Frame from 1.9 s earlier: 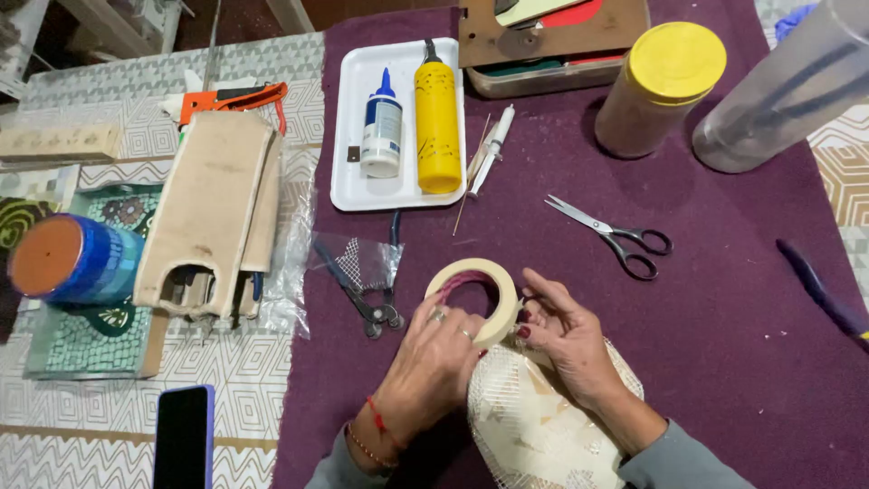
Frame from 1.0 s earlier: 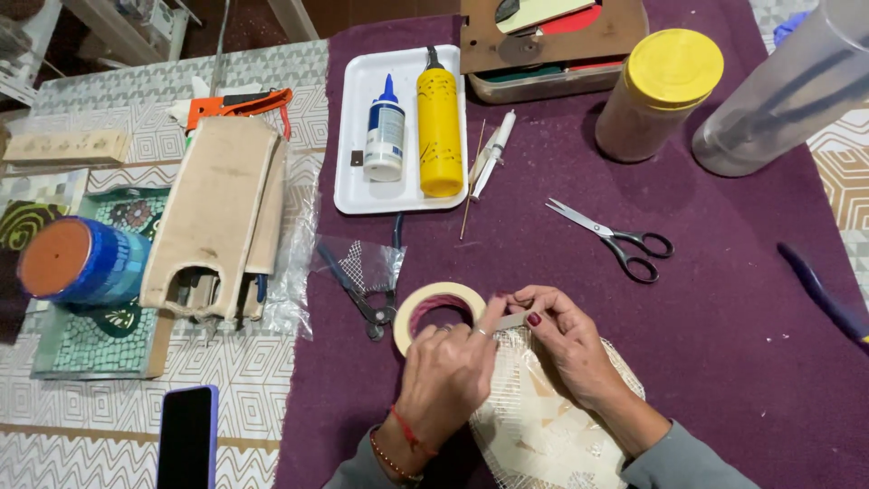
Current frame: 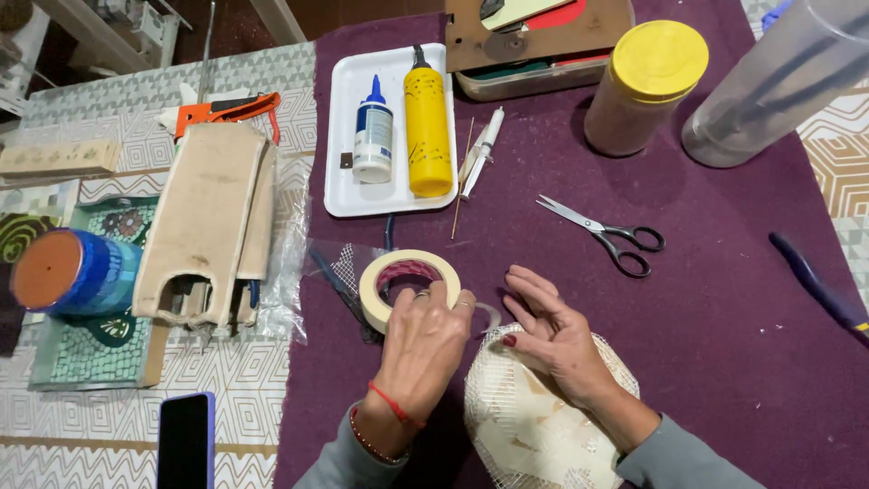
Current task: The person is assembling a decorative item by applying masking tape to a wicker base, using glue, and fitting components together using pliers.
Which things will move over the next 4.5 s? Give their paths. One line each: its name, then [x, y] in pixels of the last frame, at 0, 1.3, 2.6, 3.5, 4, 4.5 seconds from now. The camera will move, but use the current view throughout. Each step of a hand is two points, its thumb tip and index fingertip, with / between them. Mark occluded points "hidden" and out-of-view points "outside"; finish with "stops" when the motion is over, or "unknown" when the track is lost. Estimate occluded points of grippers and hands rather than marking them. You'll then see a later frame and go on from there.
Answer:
masking tape roll: [409, 291] [442, 317] [429, 263] stops
strip of masking tape: [489, 318] hidden [548, 307] [598, 313] [563, 318] [550, 329]
left hand: [455, 314]/[455, 300] [507, 321]/[494, 319] [487, 301]/[496, 264] [536, 353]/[564, 316] [589, 414]/[556, 349] [588, 424]/[557, 355]
right hand: [505, 344]/[507, 280] [509, 331]/[508, 335] [551, 302]/[543, 289] [602, 325]/[592, 292] [574, 316]/[560, 300] [561, 327]/[543, 310]

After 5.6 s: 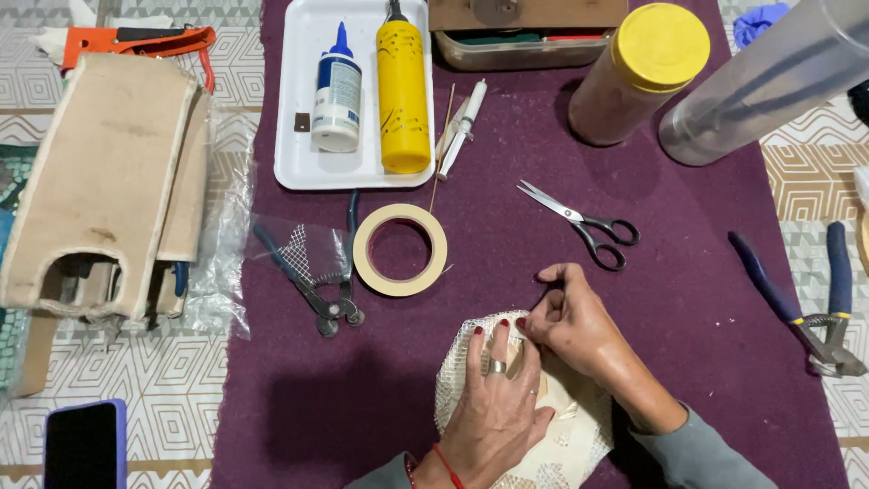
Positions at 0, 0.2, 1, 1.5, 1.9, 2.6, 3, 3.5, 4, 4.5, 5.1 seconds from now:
left hand: [553, 415]/[528, 367] [548, 416]/[539, 362] [543, 415]/[518, 362] [549, 430]/[523, 330] [554, 438]/[530, 330] [563, 438]/[542, 338] [559, 430]/[534, 335] [559, 438]/[537, 344] [565, 439]/[535, 345] [561, 460]/[522, 340] [558, 457]/[522, 349]
right hand: [528, 321]/[542, 278] [529, 322]/[542, 307] [523, 329]/[546, 317] [531, 336]/[574, 304] [538, 344]/[589, 305] [558, 367]/[591, 306] [594, 376]/[579, 319] [588, 390]/[575, 327] [568, 392]/[534, 336] [569, 398]/[538, 342] [589, 397]/[571, 327]

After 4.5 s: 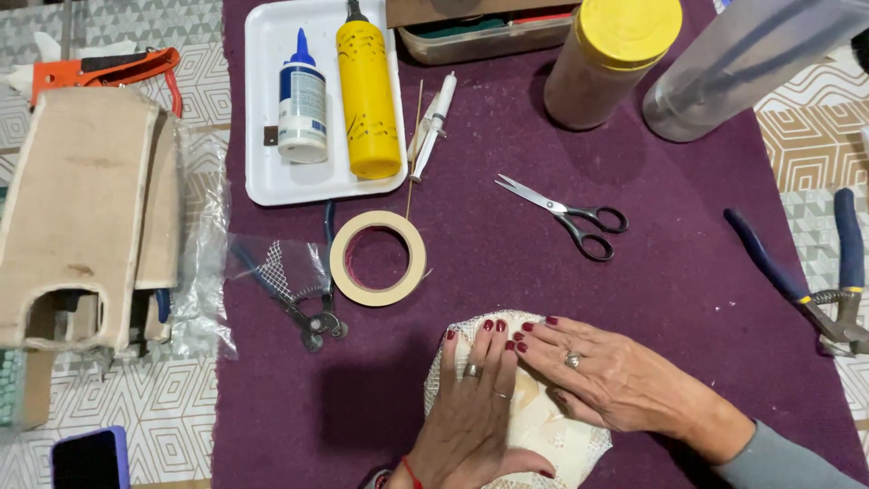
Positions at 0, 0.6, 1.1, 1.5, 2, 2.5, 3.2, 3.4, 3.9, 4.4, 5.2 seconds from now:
masking tape roll: [377, 258] [377, 258] [377, 258] [377, 258] [377, 258] [377, 258] [377, 258] [377, 258] [377, 258] [402, 290] [425, 346]
left hand: [553, 467]/[509, 343] [553, 461]/[511, 351] [548, 462]/[517, 352] [559, 462]/[534, 348] [572, 438]/[544, 342] [571, 426]/[534, 347] [478, 473]/[416, 397] outside/[440, 401] [419, 399]/[448, 354] [421, 338]/[422, 321] [479, 376]/[455, 334]
right hand: [562, 399]/[525, 345] [582, 397]/[559, 326] [556, 363]/[508, 301] [582, 398]/[551, 340] [609, 431]/[588, 363] [578, 416]/[569, 347] [569, 344]/[564, 311] [552, 346]/[554, 313] [596, 372]/[614, 342] [463, 341]/[462, 260] [504, 357]/[511, 350]

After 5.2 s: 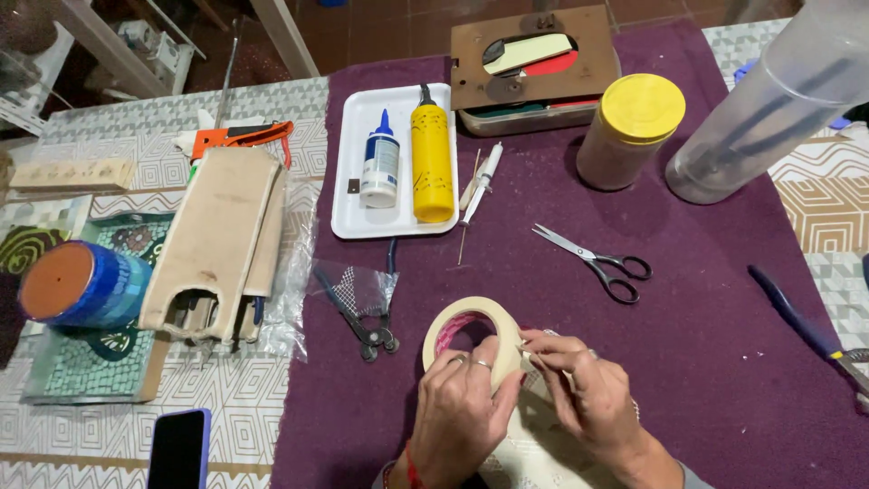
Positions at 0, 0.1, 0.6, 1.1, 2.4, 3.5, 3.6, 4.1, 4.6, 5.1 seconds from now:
masking tape roll: [471, 342] [460, 348] [482, 343] [454, 364] [430, 299] stops
strip of masking tape: hidden [521, 359] [525, 360] hidden [585, 291] [589, 321] [587, 322] [573, 334] [587, 329] [589, 326]
left hand: [514, 377]/[496, 336] [508, 365]/[481, 314] [499, 372]/[510, 345] [500, 380]/[506, 361] [556, 411]/[537, 357] [552, 423]/[554, 353] [566, 420]/[557, 353] [551, 421]/[554, 352] [554, 430]/[553, 347] [557, 424]/[562, 360]
right hand: [537, 366]/[542, 358] [540, 375]/[549, 361] [568, 366]/[569, 354] [524, 403]/[523, 350] [555, 354]/[609, 284] [568, 348]/[604, 305] [566, 348]/[601, 306] [562, 357]/[576, 315] [581, 355]/[595, 310] [632, 314]/[590, 312]

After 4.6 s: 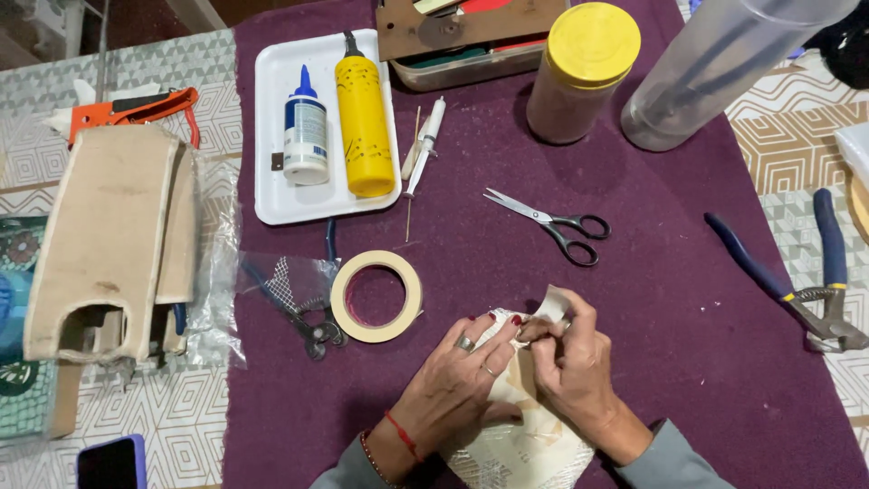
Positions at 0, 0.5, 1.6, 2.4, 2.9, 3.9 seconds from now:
strip of masking tape: [551, 306] [553, 304] [516, 329] [514, 326] hidden hidden
left hand: [522, 419]/[516, 332] [524, 414]/[526, 346] [512, 394]/[522, 354] [504, 376]/[506, 358] [498, 378]/[497, 364] [495, 349]/[485, 299]
right hand: [546, 334]/[558, 286] [598, 289]/[553, 287] [534, 335]/[505, 318] [531, 332]/[510, 271] [531, 323]/[528, 256] [524, 331]/[540, 313]

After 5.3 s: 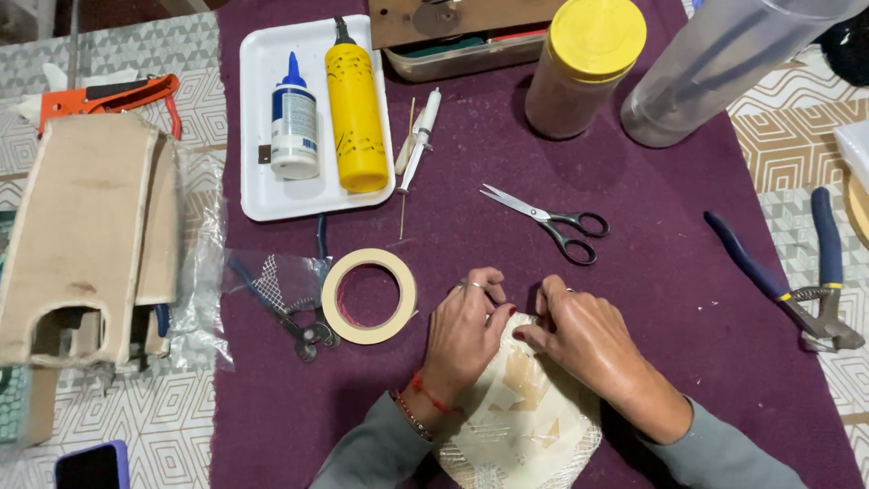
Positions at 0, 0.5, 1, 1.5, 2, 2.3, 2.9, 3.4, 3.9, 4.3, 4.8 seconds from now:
left hand: [511, 312]/[500, 280] [506, 307]/[505, 287] [510, 309]/[513, 306] [510, 311]/[511, 306] [512, 399]/[502, 349] [506, 442]/[499, 366] [499, 434]/[505, 370] outside/[531, 419] [507, 478]/[529, 417] [452, 438]/[462, 386] [426, 476]/[435, 393]
right hand: [525, 336]/[543, 315] [533, 350]/[566, 327] [545, 367]/[570, 320] [543, 392]/[526, 346] [545, 390]/[523, 348] [538, 406]/[520, 350] [572, 382]/[562, 310] [598, 465]/[583, 377] [583, 468]/[568, 383] [580, 460]/[548, 365] [598, 467]/[568, 353]

